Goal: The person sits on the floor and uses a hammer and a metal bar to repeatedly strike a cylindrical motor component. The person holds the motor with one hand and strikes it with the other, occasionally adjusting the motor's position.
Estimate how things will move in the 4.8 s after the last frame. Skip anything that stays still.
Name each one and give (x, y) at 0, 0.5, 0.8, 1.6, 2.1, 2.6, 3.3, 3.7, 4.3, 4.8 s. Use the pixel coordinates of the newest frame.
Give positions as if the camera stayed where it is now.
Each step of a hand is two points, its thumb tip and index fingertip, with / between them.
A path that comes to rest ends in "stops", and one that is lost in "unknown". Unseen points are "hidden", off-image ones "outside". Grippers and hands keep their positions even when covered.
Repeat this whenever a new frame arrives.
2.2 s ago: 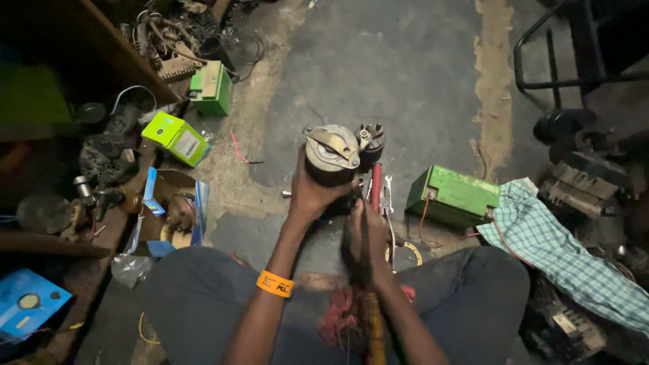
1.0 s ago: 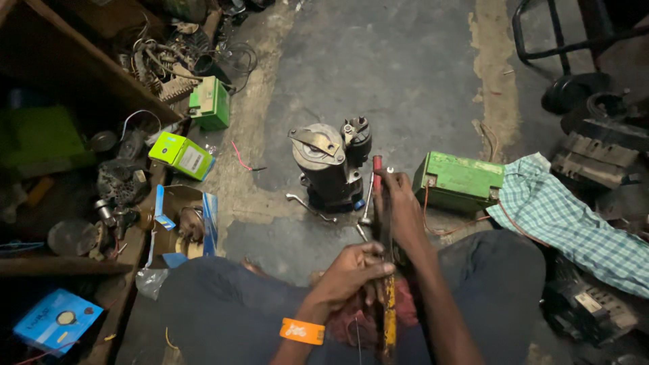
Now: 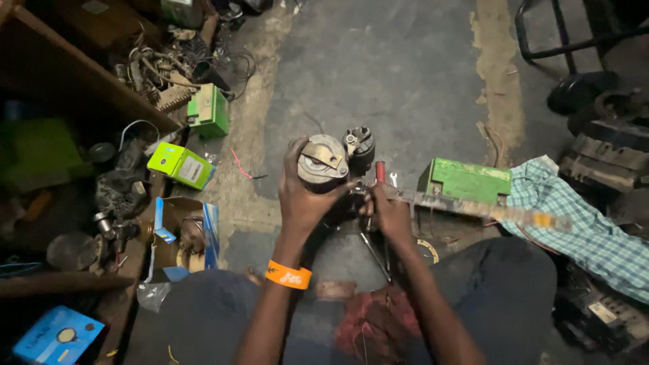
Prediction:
long flat metal bar with worn yellow paint: (472, 209) (479, 204) (461, 195) (461, 173) (481, 193) (477, 214) (400, 281) (392, 275) (391, 272) (461, 265)
left hand: (354, 184)/(303, 139) (353, 181)/(301, 138) (354, 182)/(302, 140) (354, 183)/(300, 141) (354, 184)/(303, 141) (352, 182)/(299, 141) (351, 182)/(299, 140) (351, 181)/(300, 141) (352, 181)/(300, 142) (351, 181)/(286, 142)
right hand: (374, 185)/(366, 201) (377, 180)/(367, 195) (380, 178)/(371, 191) (378, 181)/(374, 199) (380, 179)/(372, 193) (374, 187)/(367, 202) (363, 192)/(352, 200) (358, 193)/(354, 195) (359, 190)/(359, 195) (411, 187)/(399, 183)

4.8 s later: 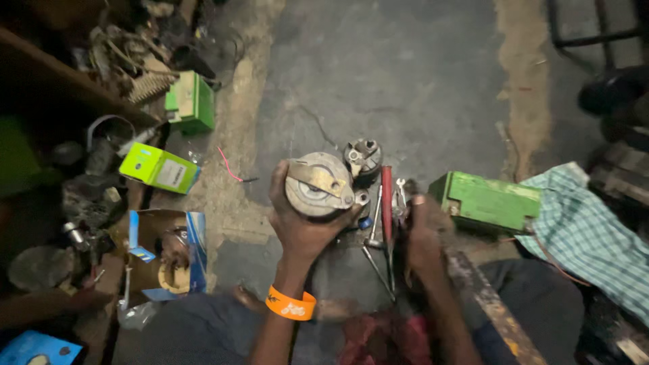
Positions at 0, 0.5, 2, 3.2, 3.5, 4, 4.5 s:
starter motor with silver end cap: (328, 189) (335, 214) (328, 190) (336, 185) (332, 186) (332, 187) (331, 193)
long flat metal bar with worn yellow paint: (480, 294) (469, 239) (528, 269) (441, 307) (429, 316) (409, 317) (410, 315)
left hand: (359, 207)/(281, 164) (301, 191)/(266, 179) (464, 355)/(436, 287) (355, 205)/(320, 159) (357, 207)/(318, 159) (355, 207)/(321, 163) (354, 213)/(322, 166)
right hand: (423, 203)/(409, 196) (428, 211)/(425, 207) (406, 205)/(393, 206) (374, 215)/(366, 227) (375, 218)/(363, 217) (370, 222)/(366, 222) (369, 221)/(365, 224)

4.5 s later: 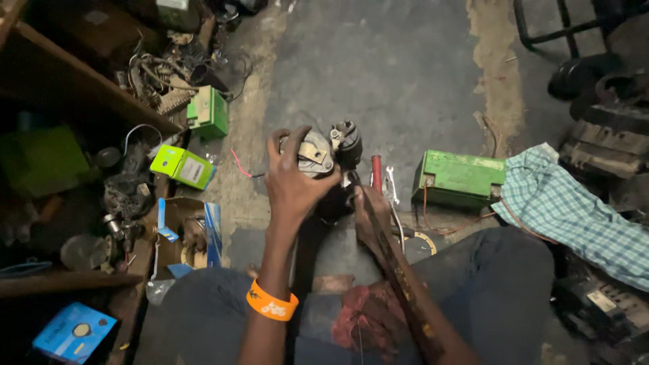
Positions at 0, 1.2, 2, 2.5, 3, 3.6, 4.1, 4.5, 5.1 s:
starter motor with silver end cap: (323, 165) (322, 164) (323, 164) (323, 168) (326, 166) (331, 165) stops
long flat metal bar with worn yellow paint: (396, 272) (401, 277) (390, 284) (404, 283) (462, 257) (484, 200) (459, 183) (477, 206) (475, 187)
left hand: (336, 168)/(307, 127) (334, 169)/(305, 127) (336, 168)/(308, 130) (335, 172)/(307, 131) (333, 173)/(312, 127) (333, 178)/(301, 123) (346, 175)/(287, 134) stops
right hand: (357, 188)/(355, 194) (358, 194)/(354, 195) (355, 194)/(352, 196) (360, 196)/(355, 200) (388, 182)/(374, 187) (390, 184)/(380, 198) (384, 175)/(377, 192) (382, 179)/(377, 196) (376, 182)/(371, 201)

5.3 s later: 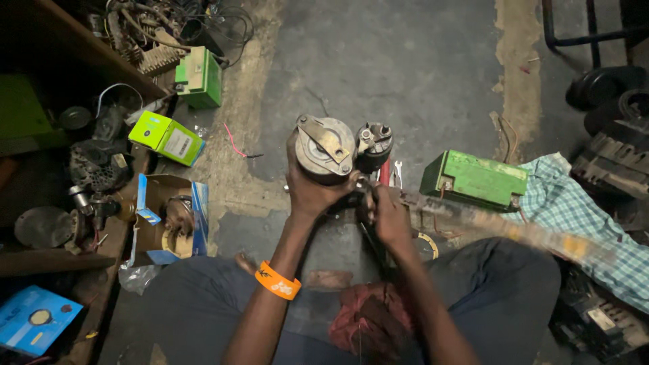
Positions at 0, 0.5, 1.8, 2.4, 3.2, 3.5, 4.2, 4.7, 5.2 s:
starter motor with silver end cap: (335, 160) (336, 161) (347, 167) stops
long flat metal bar with worn yellow paint: (485, 222) (450, 262) (407, 265) (415, 252) (415, 240) (399, 247) (404, 251) (416, 271) (406, 266)
left hand: (358, 175)/(300, 126) (359, 175)/(302, 124) (369, 180)/(311, 129) stops
right hand: (381, 186)/(371, 206) (377, 189)/(372, 199) (381, 200)/(378, 201) (383, 197)/(379, 195) (385, 194)/(380, 196) (381, 197)/(376, 198) (380, 196)/(374, 193) (381, 197)/(374, 201) (379, 196)/(377, 194)

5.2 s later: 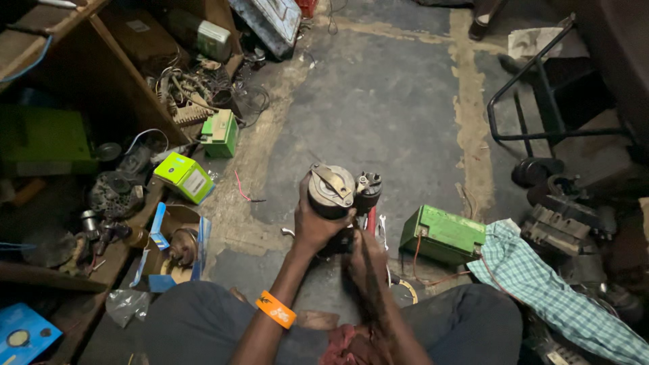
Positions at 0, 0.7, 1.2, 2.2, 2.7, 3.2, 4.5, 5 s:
starter motor with silver end cap: (338, 200) (340, 196) (338, 195) (337, 193) (333, 193) (332, 191) (331, 190) (329, 185)
long flat metal bar with worn yellow paint: (380, 299) (378, 304) (388, 306) (479, 290) (426, 145) (484, 146) (398, 303) (368, 312)
left hand: (355, 212)/(313, 169) (358, 209)/(313, 167) (357, 208)/(315, 167) (356, 205)/(313, 163) (353, 206)/(308, 164) (352, 205)/(309, 165) (352, 204)/(305, 159) (350, 201)/(302, 160)
right hand: (360, 233)/(358, 233) (359, 229)/(358, 232) (361, 229)/(358, 234) (392, 224)/(387, 211) (407, 214)/(396, 203) (436, 210)/(432, 203) (370, 233)/(366, 221) (359, 242)/(353, 251)

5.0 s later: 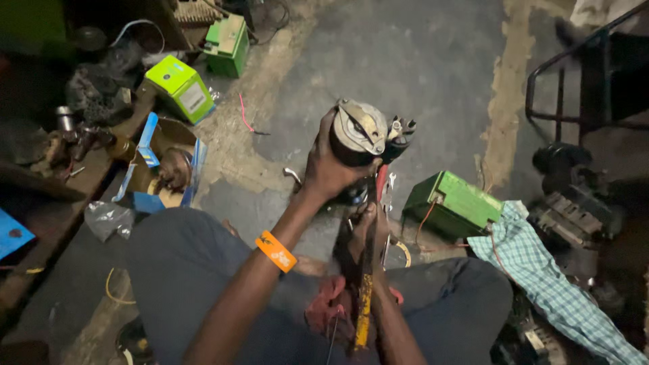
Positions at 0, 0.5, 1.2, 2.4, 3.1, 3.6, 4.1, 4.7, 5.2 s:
starter motor with silver end cap: (360, 144) (362, 152) (356, 152) (344, 153) (346, 153) (347, 153) (341, 150) stops
long flat metal bar with worn yellow paint: (367, 279) (368, 282) (366, 273) (395, 269) (413, 262) (418, 260) (416, 260) (420, 254) (428, 255)
left hand: (378, 166)/(336, 109) (382, 168)/(337, 116) (381, 167)/(331, 121) (363, 168)/(315, 122) (355, 177)/(338, 120) (356, 178)/(342, 119) (349, 172)/(336, 121) stops
right hand: (373, 210)/(362, 217) (375, 211)/(360, 218) (368, 206)/(360, 212) (380, 196)/(364, 201) (380, 205)/(383, 192) (382, 205)/(381, 193) (379, 202)/(375, 192) (378, 202)/(372, 194) (376, 205)/(370, 197)

